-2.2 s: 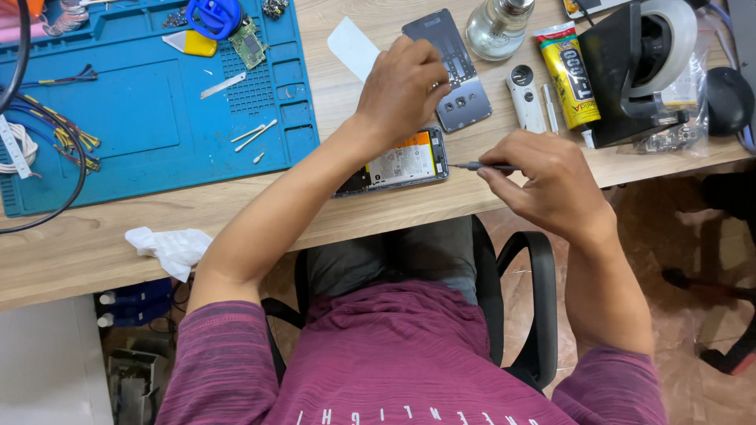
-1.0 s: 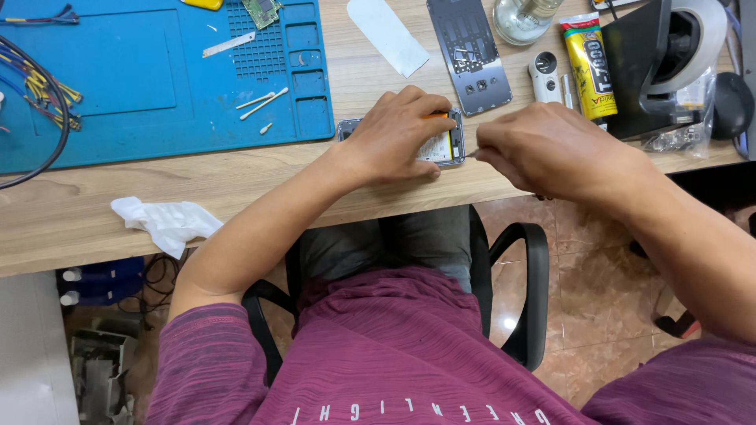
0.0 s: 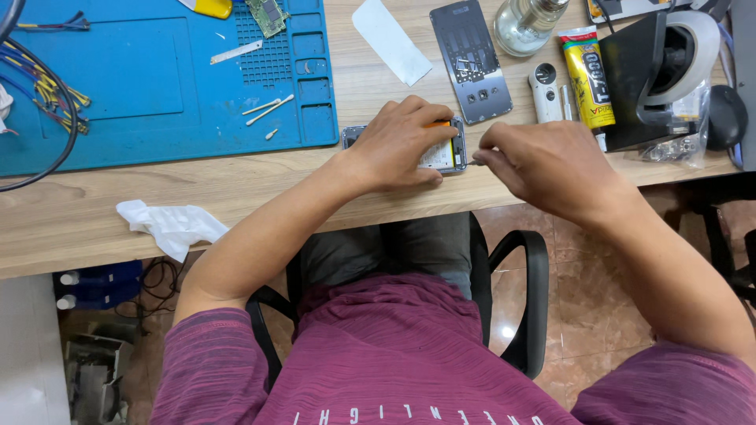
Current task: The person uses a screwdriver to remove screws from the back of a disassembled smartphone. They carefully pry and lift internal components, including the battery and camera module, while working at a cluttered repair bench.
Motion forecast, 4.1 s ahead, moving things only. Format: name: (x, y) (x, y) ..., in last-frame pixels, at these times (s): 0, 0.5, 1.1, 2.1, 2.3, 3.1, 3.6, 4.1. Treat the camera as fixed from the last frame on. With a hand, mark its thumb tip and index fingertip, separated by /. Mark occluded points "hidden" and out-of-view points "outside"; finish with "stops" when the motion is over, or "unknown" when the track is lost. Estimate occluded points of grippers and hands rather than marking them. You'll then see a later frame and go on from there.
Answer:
dark precision screwdriver: (487, 161) (493, 158) (509, 162) (519, 162) (532, 153) (545, 157) (426, 175) (404, 175)
left hand: (438, 181)/(454, 135) (440, 182)/(456, 136) (447, 174)/(455, 136) (458, 174)/(461, 140) (474, 155)/(466, 151) (433, 90)/(437, 79) (374, 185)/(361, 137) (371, 184)/(360, 137)
right hand: (482, 164)/(485, 143) (484, 161)/(489, 136) (489, 168)/(486, 144) (507, 166)/(510, 160) (516, 157)/(529, 155) (533, 155)/(543, 149) (419, 171)/(414, 167) (398, 183)/(404, 164)

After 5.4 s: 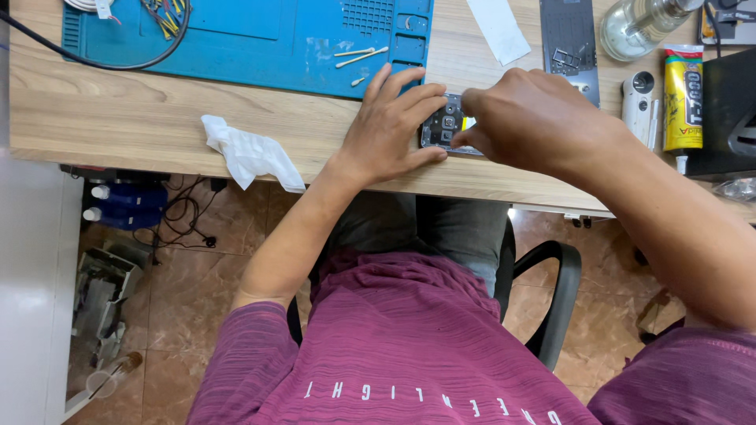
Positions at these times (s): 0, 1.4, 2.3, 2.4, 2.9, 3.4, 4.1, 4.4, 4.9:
left hand: (444, 156)/(445, 102) (444, 154)/(445, 100) (445, 157)/(439, 68) (444, 157)/(439, 69) (445, 157)/(442, 73) (446, 156)/(444, 86) (443, 154)/(443, 118) (449, 145)/(444, 135) (433, 123)/(439, 116)
right hand: (470, 135)/(489, 129) (480, 142)/(469, 122) (475, 142)/(476, 110) (474, 145)/(473, 117) (482, 148)/(479, 119) (487, 147)/(480, 122) (483, 148)/(485, 132) (486, 139)/(489, 128) (477, 142)/(477, 135)

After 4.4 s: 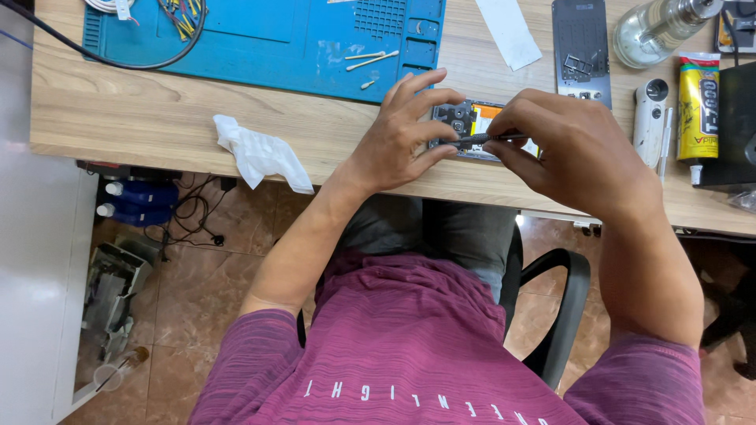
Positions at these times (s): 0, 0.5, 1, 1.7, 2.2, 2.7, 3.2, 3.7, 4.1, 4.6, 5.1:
dark precision screwdriver: (491, 138) (485, 144) (475, 144) (466, 138) (462, 135) (459, 133) (466, 130) (476, 135) (478, 142) (480, 142) (485, 140)
left hand: (457, 151)/(452, 140) (441, 128)/(447, 122) (441, 131)/(449, 122) (442, 131)/(446, 126) (442, 132)/(447, 125) (441, 130)/(443, 129) (442, 130)/(446, 125) (440, 131)/(447, 124) (441, 129)/(447, 121) stops
right hand: (493, 145)/(497, 135) (485, 148)/(484, 141) (481, 151)/(471, 145) (463, 148)/(480, 134) (470, 140)/(479, 144) (459, 148)/(453, 129) (461, 140)/(461, 111) (463, 146)/(468, 118) (477, 155)/(460, 127) (468, 157)/(463, 126) (467, 156)/(469, 125)

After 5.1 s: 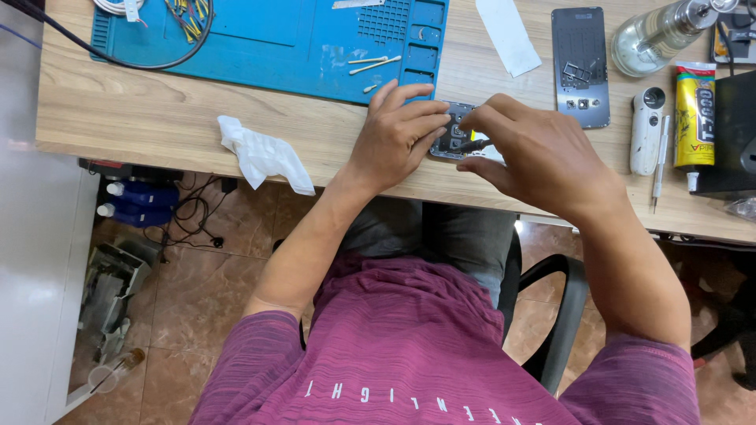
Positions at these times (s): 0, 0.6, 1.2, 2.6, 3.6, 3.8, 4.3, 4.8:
dark precision screwdriver: (484, 144) (483, 148) (510, 134) (472, 140) hidden hidden (450, 135) (454, 134)
left hand: (442, 129)/(450, 121) (445, 129)/(449, 125) (445, 134)/(454, 121) (441, 133)/(439, 133) (438, 133)/(432, 138) (436, 131)/(436, 133) stops
right hand: (467, 160)/(469, 130) (472, 158)/(469, 133) (502, 137)/(505, 133) (464, 144)/(465, 141) (446, 146)/(466, 133) (454, 145)/(461, 139) (449, 150)/(451, 131) (458, 142)/(454, 126)

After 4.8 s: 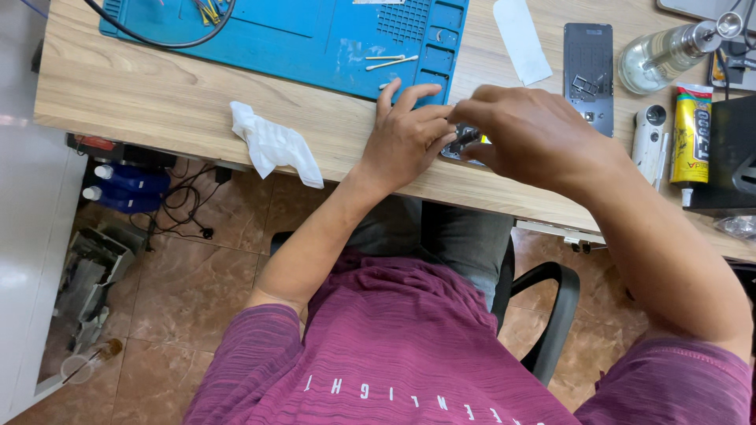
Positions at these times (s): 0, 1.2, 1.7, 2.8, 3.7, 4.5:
dark precision screwdriver: (471, 135) (491, 137) (548, 130) (713, 152) (493, 134) (466, 120)
left hand: (453, 135)/(452, 135) (456, 131)/(455, 132) (470, 121)/(477, 111) (599, 96)/(584, 88) (441, 148)/(440, 136) (442, 149)/(436, 142)
right hand: (475, 142)/(472, 127) (485, 145)/(485, 135) (533, 137)/(546, 131) (708, 148)/(731, 148) (485, 134)/(483, 131) (466, 132)/(467, 109)

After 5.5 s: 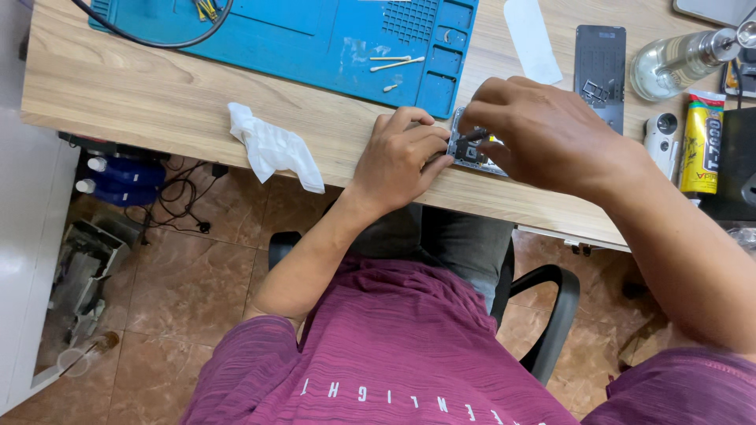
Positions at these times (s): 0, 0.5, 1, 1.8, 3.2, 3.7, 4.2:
dark precision screwdriver: (480, 133) (484, 130) (492, 131) (506, 133) (491, 124) stops
right hand: (479, 150)/(469, 125) (483, 141)/(468, 110) (482, 145)/(479, 108) (501, 141)/(505, 130) (488, 126)/(513, 127) (480, 130)/(508, 120) (477, 130)/(512, 118)

